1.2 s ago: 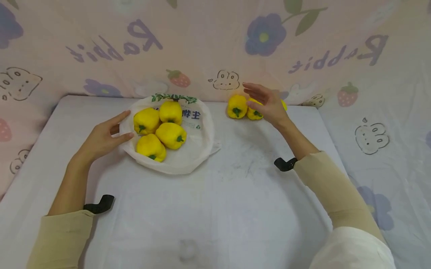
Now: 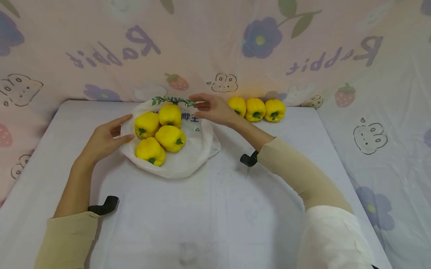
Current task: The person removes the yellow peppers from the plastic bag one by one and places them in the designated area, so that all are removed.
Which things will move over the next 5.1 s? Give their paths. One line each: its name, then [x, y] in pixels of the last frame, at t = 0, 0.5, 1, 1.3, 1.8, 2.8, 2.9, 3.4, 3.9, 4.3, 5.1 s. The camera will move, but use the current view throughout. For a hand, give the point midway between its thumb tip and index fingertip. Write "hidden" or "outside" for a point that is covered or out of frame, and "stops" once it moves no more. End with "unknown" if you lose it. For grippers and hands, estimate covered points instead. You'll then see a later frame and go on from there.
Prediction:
yellow bell pepper: [170, 115] [170, 115] [170, 115] [169, 114] [169, 114] [171, 113] [171, 113] [173, 107] [182, 102] [196, 101] [224, 107]
right hand: [193, 106] [180, 109] [174, 112] [173, 110] [172, 111] [171, 107] [171, 106] [174, 101] [184, 97] [199, 96] [227, 101]

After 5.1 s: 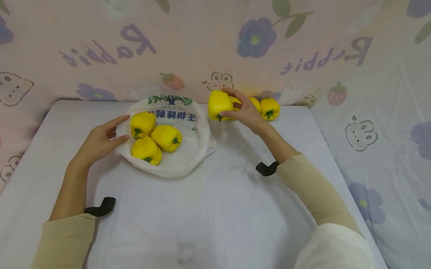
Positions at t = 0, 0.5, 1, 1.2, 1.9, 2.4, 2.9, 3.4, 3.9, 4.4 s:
yellow bell pepper: [220, 105] [227, 114] [233, 120] [235, 122] [234, 128] stops
right hand: [223, 100] [230, 109] [238, 115] [239, 117] [238, 124] [238, 123] [243, 113] [234, 111] [218, 111] [203, 116]

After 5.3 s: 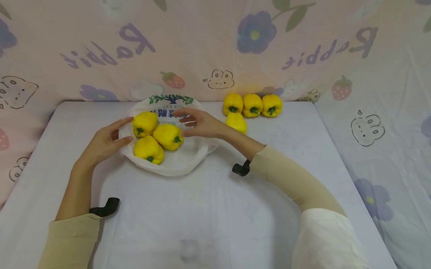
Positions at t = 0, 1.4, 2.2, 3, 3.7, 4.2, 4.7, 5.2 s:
yellow bell pepper: [168, 137] [167, 138] [178, 126] [198, 118] [219, 111] [231, 107] [241, 107] [251, 108]
right hand: [178, 123] [164, 134] [173, 122] [194, 113] [218, 105] [231, 100] [242, 100] [251, 102]

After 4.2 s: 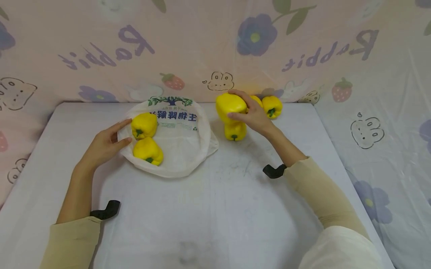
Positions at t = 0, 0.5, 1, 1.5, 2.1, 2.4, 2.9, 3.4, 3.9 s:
yellow bell pepper: [231, 108] [241, 108] [250, 110] [257, 115] [258, 122] [257, 125] stops
right hand: [231, 102] [242, 102] [251, 104] [258, 109] [261, 117] [259, 120] [258, 122] [257, 119] [262, 116]

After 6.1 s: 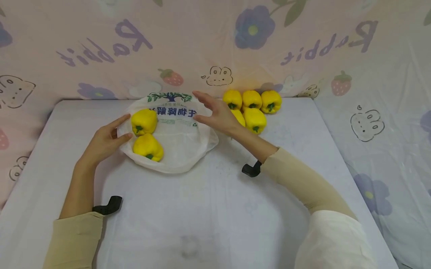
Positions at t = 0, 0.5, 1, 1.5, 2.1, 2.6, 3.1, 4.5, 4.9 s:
yellow bell pepper: [148, 147] [148, 147] [148, 147] [148, 147] [148, 147] [147, 147] [149, 146] [182, 116] [195, 109]
right hand: [193, 104] [175, 113] [162, 123] [155, 131] [149, 139] [144, 143] [146, 142] [182, 110] [196, 105]

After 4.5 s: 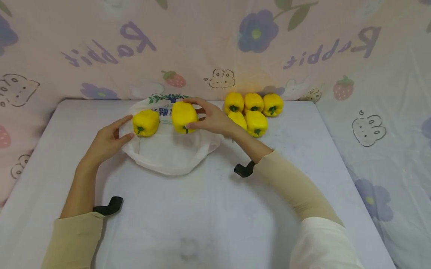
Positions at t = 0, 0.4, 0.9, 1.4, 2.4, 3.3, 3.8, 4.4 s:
yellow bell pepper: [185, 117] [197, 111] [218, 106] [237, 103] [268, 106] [281, 115] [278, 120] [276, 124]
right hand: [185, 112] [199, 107] [220, 101] [241, 98] [273, 100] [287, 108] [284, 115] [282, 120]

